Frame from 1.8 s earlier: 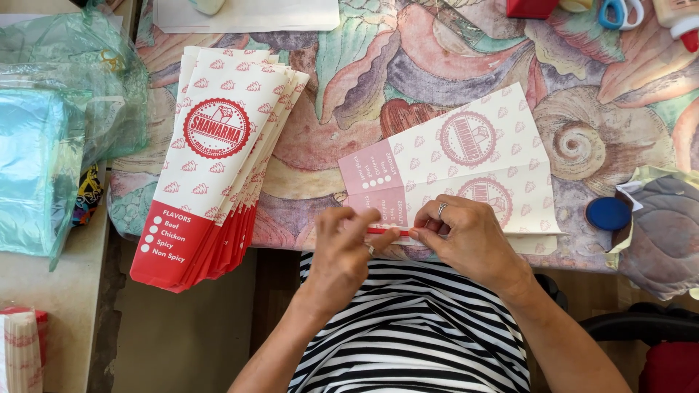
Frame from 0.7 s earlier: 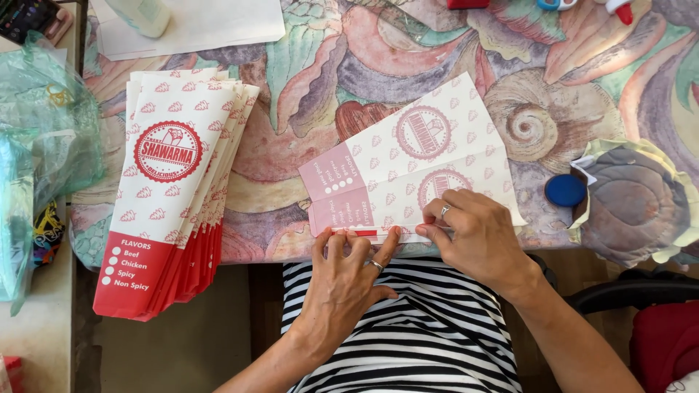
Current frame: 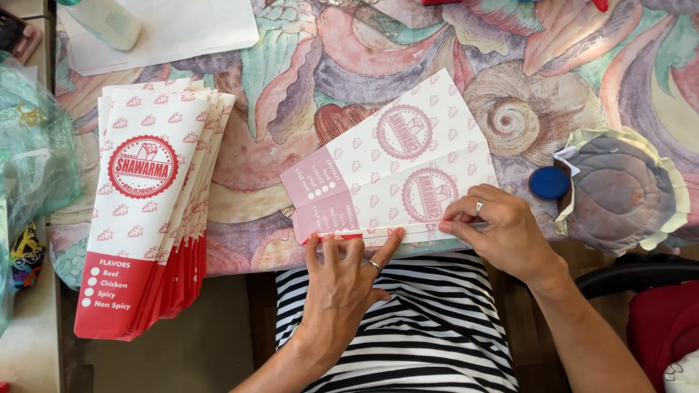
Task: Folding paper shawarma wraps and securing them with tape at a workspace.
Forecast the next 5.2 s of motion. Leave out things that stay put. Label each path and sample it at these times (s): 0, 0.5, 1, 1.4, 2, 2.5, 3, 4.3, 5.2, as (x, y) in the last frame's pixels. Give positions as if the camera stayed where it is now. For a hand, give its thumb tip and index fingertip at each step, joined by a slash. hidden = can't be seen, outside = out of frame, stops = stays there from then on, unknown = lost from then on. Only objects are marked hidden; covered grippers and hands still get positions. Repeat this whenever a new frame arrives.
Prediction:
blue bottle cap: (548, 182) (548, 182) (548, 182) (460, 218) (416, 234) (415, 236) (363, 232) (309, 233) (248, 241)
left hand: (389, 298)/(402, 229) (388, 293)/(403, 228) (390, 295)/(402, 228) (392, 293)/(402, 227) (391, 292)/(401, 228) (388, 285)/(399, 227) (400, 291)/(378, 228) (321, 245)/(316, 242) (302, 240)/(296, 264)
right hand: (440, 228)/(445, 218) (459, 224)/(472, 214) (546, 198)/(546, 194) (454, 237)/(456, 224) (411, 248)/(408, 234) (411, 252)/(407, 236) (369, 236)/(367, 207) (405, 243)/(403, 233) (397, 236)/(396, 231)

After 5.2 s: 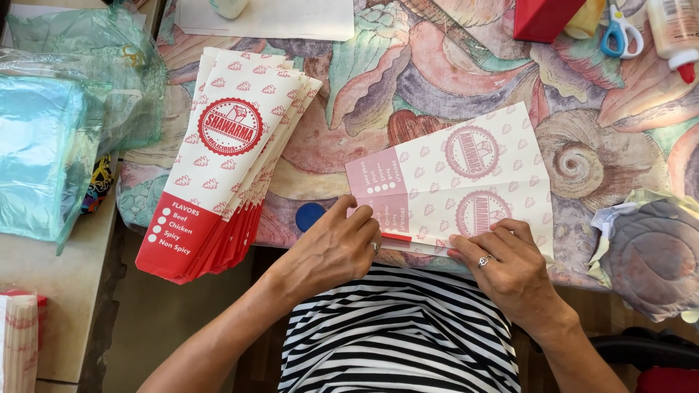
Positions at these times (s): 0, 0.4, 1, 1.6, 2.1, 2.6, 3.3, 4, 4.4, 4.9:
red and white shawarma paper wrapper: (457, 186) (458, 181) (453, 165) (449, 177) (447, 179) (444, 183) (449, 194) (451, 195) (448, 193) (461, 201)
left hand: (358, 230)/(348, 251) (409, 259)/(415, 244) (427, 257)/(407, 246) (435, 248)/(410, 214) (435, 248)/(411, 216) (436, 248)/(410, 215) (382, 228)/(399, 213) (381, 206)/(392, 199) (379, 208)/(387, 198) (389, 210)/(378, 206)
right hand: (452, 247)/(454, 242) (452, 239)/(459, 238) (436, 218)/(442, 215) (444, 122)/(444, 116) (436, 117)/(440, 121) (454, 168)/(457, 172) (433, 216)/(433, 213) (468, 227)/(464, 225) (498, 234)/(498, 232) (513, 248)/(497, 242)

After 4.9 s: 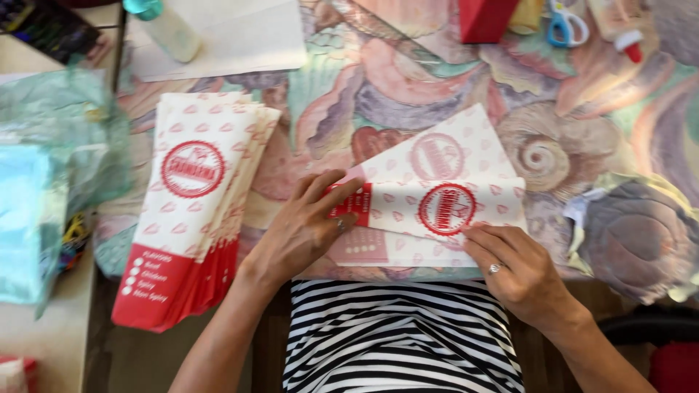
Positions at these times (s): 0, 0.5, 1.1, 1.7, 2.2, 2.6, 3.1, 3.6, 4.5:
left hand: (358, 224)/(347, 221) (357, 226)/(353, 218) (348, 229)/(330, 235) (349, 225)/(343, 239) (349, 228)/(351, 231) (348, 230)/(342, 245) (347, 236)/(370, 227) (357, 239)/(359, 237) (432, 288)/(415, 226)
right hand: (481, 247)/(466, 243) (473, 255)/(465, 244) (469, 251)/(461, 239) (473, 245)/(472, 236) (489, 250)/(482, 244) (491, 252)/(486, 245) (491, 253)/(490, 246) (493, 250)/(483, 247) (469, 271)/(471, 249)

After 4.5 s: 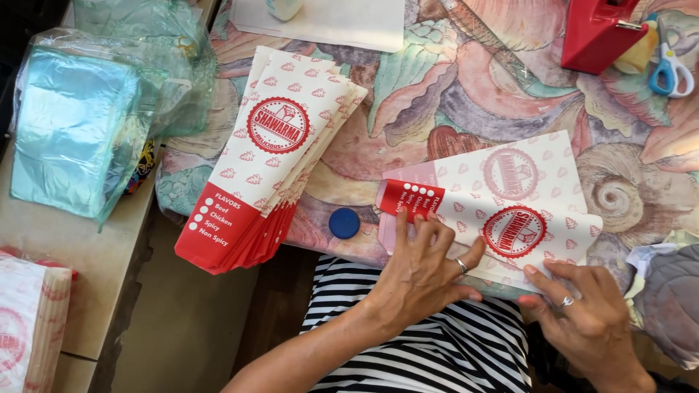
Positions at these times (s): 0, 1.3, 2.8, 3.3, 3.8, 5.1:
red and white shawarma paper wrapper: (491, 224) (503, 221) (484, 222) (487, 222) (378, 130) (253, 156)
red and white shawarma paper wrapper: (494, 180) (494, 180) (494, 180) (494, 180) (494, 180) (474, 218)
blue bottle cap: (344, 223) (384, 180) (569, 270) (650, 272) (652, 274) (675, 279)
left hand: (480, 301)/(481, 236) (440, 267)/(476, 253) (430, 262)/(485, 241) (461, 245)/(484, 238) (342, 198)/(317, 142) (375, 234)/(367, 209)
right hand: (522, 294)/(529, 273) (377, 186)/(372, 177) (542, 285)/(546, 270) (627, 257)/(646, 264) (622, 261)/(653, 257) (521, 296)/(515, 287)

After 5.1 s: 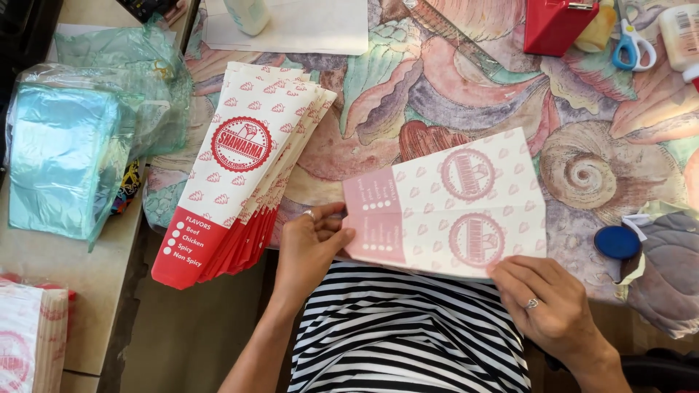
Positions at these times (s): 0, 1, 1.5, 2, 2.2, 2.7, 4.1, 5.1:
red and white shawarma paper wrapper: (450, 207) (467, 198) (461, 218) (470, 209) (479, 202) (457, 203) (445, 205) (440, 207)
left hand: (354, 231)/(345, 208) (336, 209)/(333, 198) (339, 207)/(332, 195) (341, 202)/(334, 191) (343, 207)/(327, 178) (350, 234)/(365, 224) (359, 246)/(369, 250) (339, 245)/(354, 248)
right hand: (499, 279)/(491, 271) (541, 247)/(570, 227) (528, 246)/(552, 236) (527, 243)/(550, 276) (547, 234)/(568, 230) (536, 242)/(541, 221) (403, 257)/(405, 253) (404, 252)/(405, 257)

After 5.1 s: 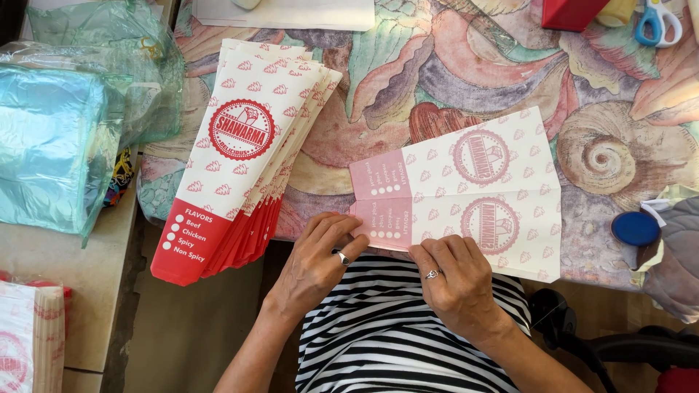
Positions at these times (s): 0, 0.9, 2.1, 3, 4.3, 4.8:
left hand: (347, 236)/(364, 239) (364, 240)/(364, 234) (366, 230)/(355, 223) (380, 267)/(424, 246) (406, 266)/(467, 251) (396, 258)/(472, 252)
right hand: (416, 243)/(416, 248) (415, 244)/(416, 244) (417, 240)/(429, 241) (453, 250)/(456, 244) (478, 257)/(492, 254) (513, 264)/(519, 259)

